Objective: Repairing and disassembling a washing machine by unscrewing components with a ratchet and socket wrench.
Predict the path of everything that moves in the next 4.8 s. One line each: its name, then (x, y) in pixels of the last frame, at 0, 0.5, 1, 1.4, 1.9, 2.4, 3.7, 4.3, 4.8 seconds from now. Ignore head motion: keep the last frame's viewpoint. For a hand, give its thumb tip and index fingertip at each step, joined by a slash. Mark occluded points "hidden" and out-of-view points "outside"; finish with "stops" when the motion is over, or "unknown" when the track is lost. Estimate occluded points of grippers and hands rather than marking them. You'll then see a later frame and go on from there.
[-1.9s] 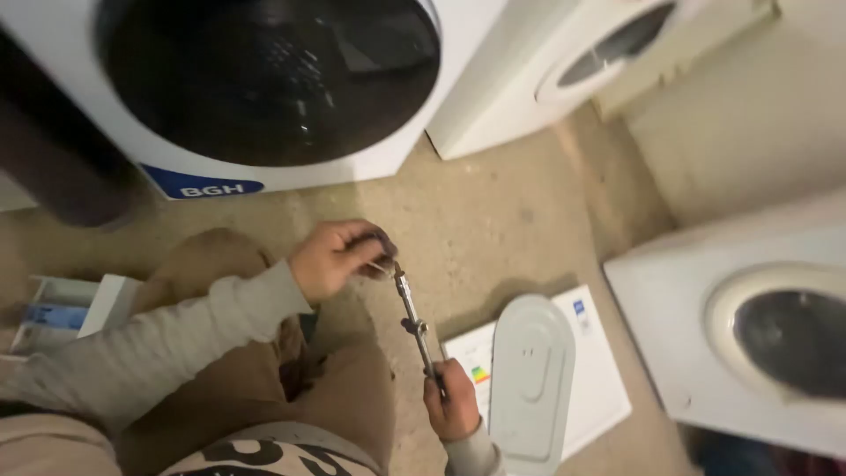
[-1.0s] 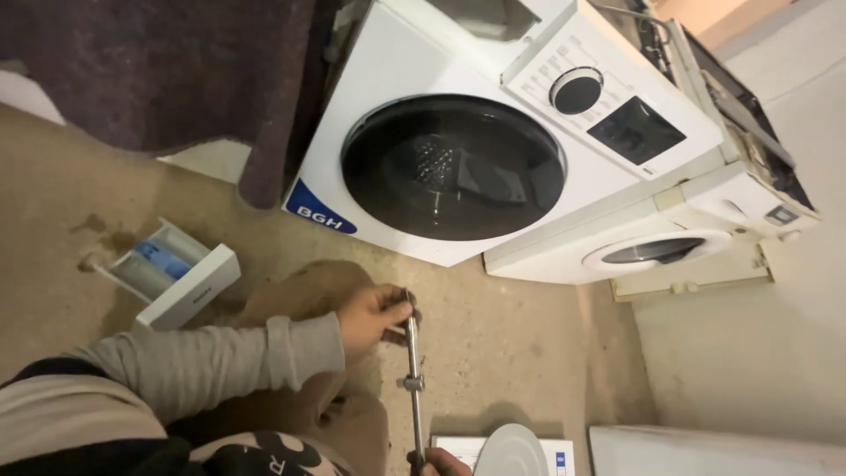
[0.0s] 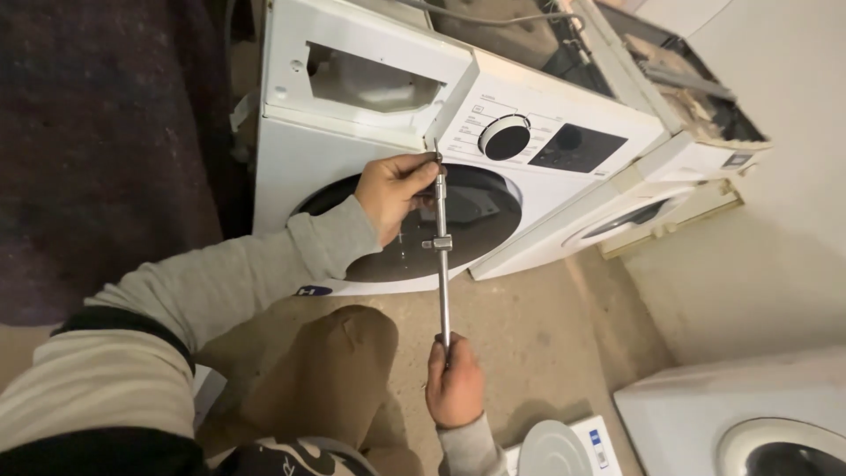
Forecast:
chrome sliding T-handle socket wrench: (443, 262) (451, 255) (443, 238) (444, 236) (453, 227) (455, 220) (453, 212) (464, 222) (467, 226)
left hand: (430, 169)/(440, 169) (425, 162)/(434, 151) (423, 161)/(428, 143) (419, 159)/(425, 145) (418, 154)/(423, 141) (405, 85)/(432, 71) (442, 180)/(451, 178) (448, 193)/(467, 183) (453, 200)/(459, 176)
right hand: (437, 347)/(441, 340) (454, 349)/(450, 341) (451, 328)/(449, 322) (454, 324)/(452, 321) (473, 311)/(469, 314) (469, 309)/(458, 309) (455, 294)/(454, 282) (495, 301)/(461, 322) (485, 311)/(506, 298)

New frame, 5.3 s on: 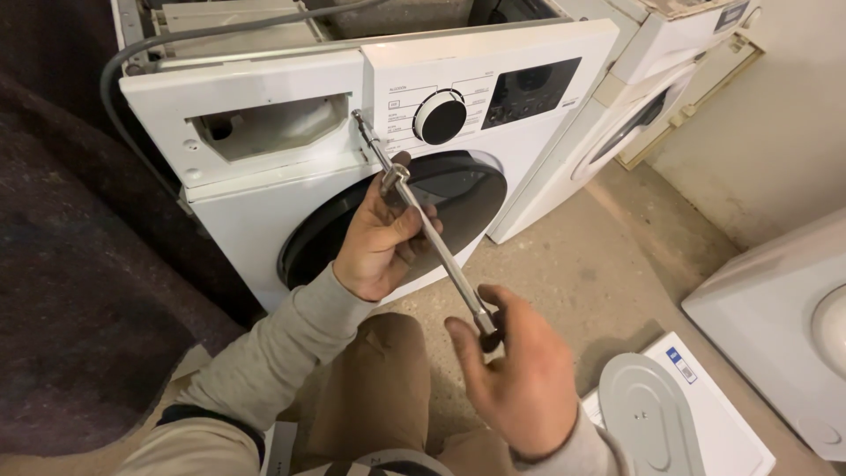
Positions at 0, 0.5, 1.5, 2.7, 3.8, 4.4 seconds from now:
chrome sliding T-handle socket wrench: (424, 222) (427, 229) (411, 223) (425, 216) (418, 188) (417, 231)
left hand: (413, 214)/(408, 164) (416, 221)/(413, 176) (412, 216)/(412, 212) (426, 216)/(430, 197) (422, 197)/(430, 182) (429, 260)/(441, 244)
right hand: (453, 324)/(484, 294) (484, 313)/(471, 350) (451, 315)/(477, 308) (438, 301)/(471, 279) (469, 248)/(470, 266) (448, 317)/(457, 293)

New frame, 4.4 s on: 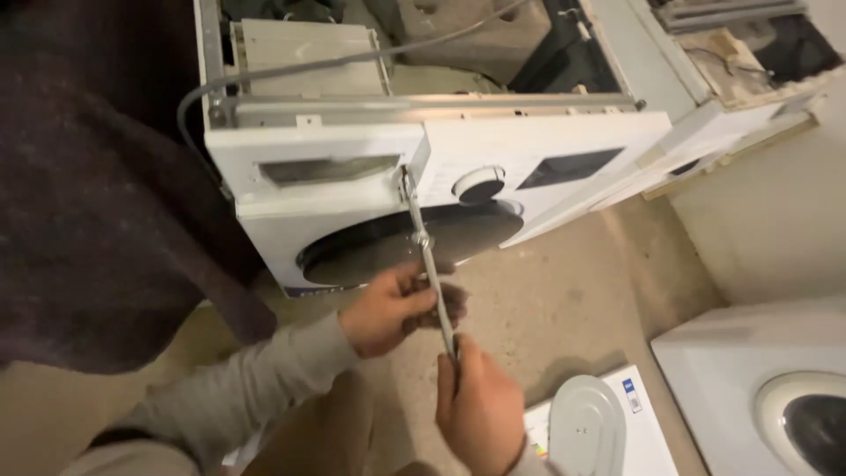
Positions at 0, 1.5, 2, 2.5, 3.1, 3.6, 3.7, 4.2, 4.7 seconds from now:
chrome sliding T-handle socket wrench: (430, 264) (436, 306) (439, 303) (439, 299) (441, 298) (444, 291) stops
left hand: (435, 297)/(450, 282) (443, 323)/(451, 308) (443, 321)/(451, 306) (441, 318)/(447, 301) (443, 318)/(445, 302) (445, 314)/(451, 299) (445, 313)/(453, 297) (453, 316)/(455, 299) (452, 314)/(454, 296)
right hand: (442, 361)/(456, 339) (470, 387)/(445, 393) (477, 385)/(448, 390) (475, 383)/(448, 389) (473, 381)/(451, 387) (478, 380)/(455, 392) stops

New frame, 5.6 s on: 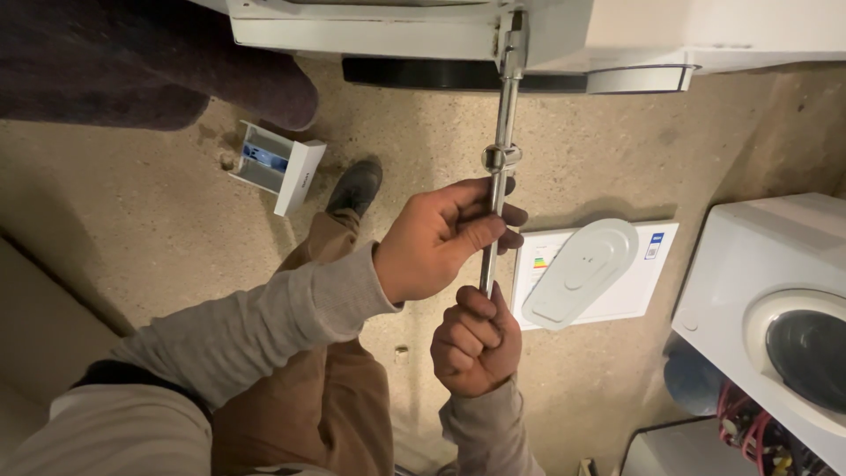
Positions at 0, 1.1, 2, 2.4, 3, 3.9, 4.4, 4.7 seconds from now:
chrome sliding T-handle socket wrench: (501, 163) (501, 167) (497, 183) (495, 173) (498, 173) (496, 169) (466, 251) (418, 337)
left hand: (494, 226)/(515, 193) (494, 226)/(510, 196) (497, 256)/(508, 230) (491, 250)/(517, 224) (501, 253)/(495, 233) (500, 257)/(497, 236) (462, 308)/(457, 297) (401, 354)/(410, 336)
right hand: (505, 289)/(472, 290) (492, 296)/(475, 291) (504, 297)/(477, 317) (496, 287)/(488, 321) (504, 303)/(477, 297) (504, 303)/(474, 297) (492, 320)/(452, 292) (484, 270)/(500, 242)

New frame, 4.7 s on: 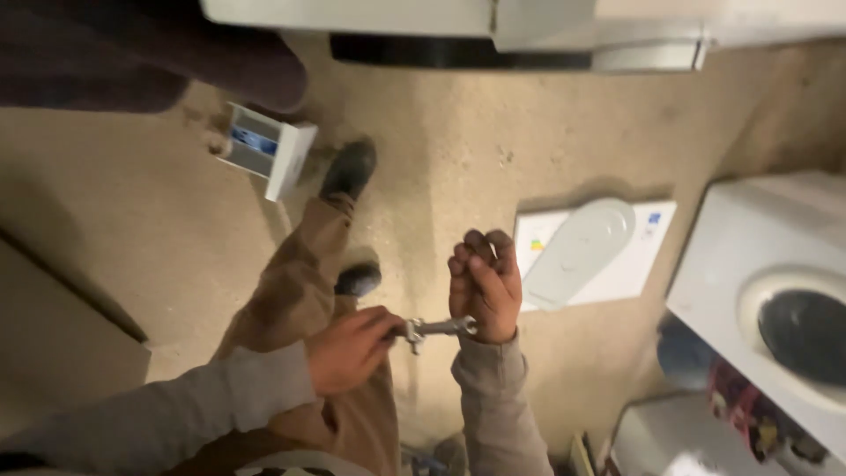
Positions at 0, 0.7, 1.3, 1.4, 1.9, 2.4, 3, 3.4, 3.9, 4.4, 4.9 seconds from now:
chrome sliding T-handle socket wrench: (410, 331) (358, 303) (353, 303) (354, 305) (382, 358) (390, 343) (374, 302) (314, 135) (327, 113) (330, 111) (335, 121)
left hand: (393, 348)/(401, 330) (344, 321)/(346, 293) (340, 323)/(343, 299) (340, 322)/(345, 300) (397, 394)/(409, 313) (384, 361)/(403, 336) (368, 301)/(374, 263) (270, 25)/(285, 24) (289, 28)/(303, 48) (247, 101)/(255, 113) (233, 139)/(238, 149)
right hand: (475, 263)/(492, 234) (474, 287)/(467, 279) (465, 282)/(457, 276) (465, 281)/(456, 272) (428, 321)/(418, 311) (417, 324)/(421, 286) (397, 346)/(397, 294) (347, 251)/(345, 210) (340, 235)/(345, 182) (343, 233)/(346, 184) (331, 235)/(353, 187)

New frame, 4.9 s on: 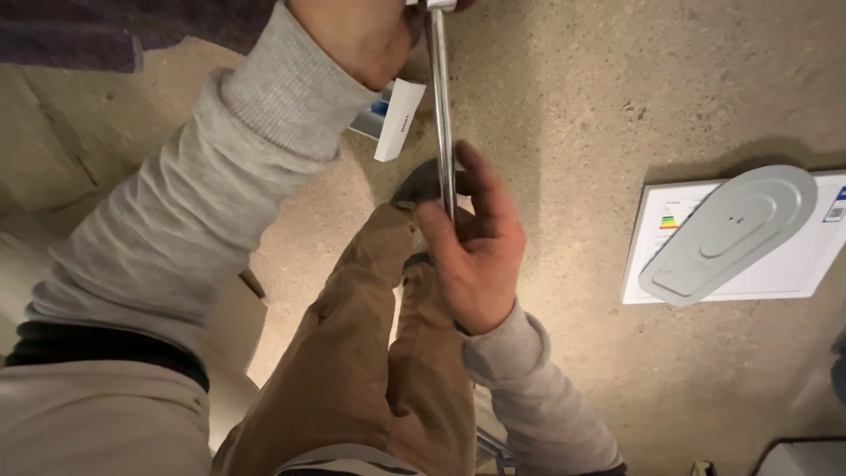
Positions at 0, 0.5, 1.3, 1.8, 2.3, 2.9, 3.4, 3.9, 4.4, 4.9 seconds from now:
chrome sliding T-handle socket wrench: (440, 79) (449, 91) (443, 83) (439, 80) (451, 87) (442, 76) (449, 69) (444, 69) (433, 65) (443, 61)
left hand: (333, 102)/(338, 112) outside outside outside outside outside outside outside outside outside
right hand: (428, 205)/(456, 152) (478, 188)/(442, 183) (471, 183)/(448, 187) (459, 183)/(435, 175) (470, 196)/(457, 177) (481, 196)/(450, 191) (469, 194)/(449, 184) (476, 191)/(452, 173) (462, 187)/(432, 179) (466, 184)/(442, 160)

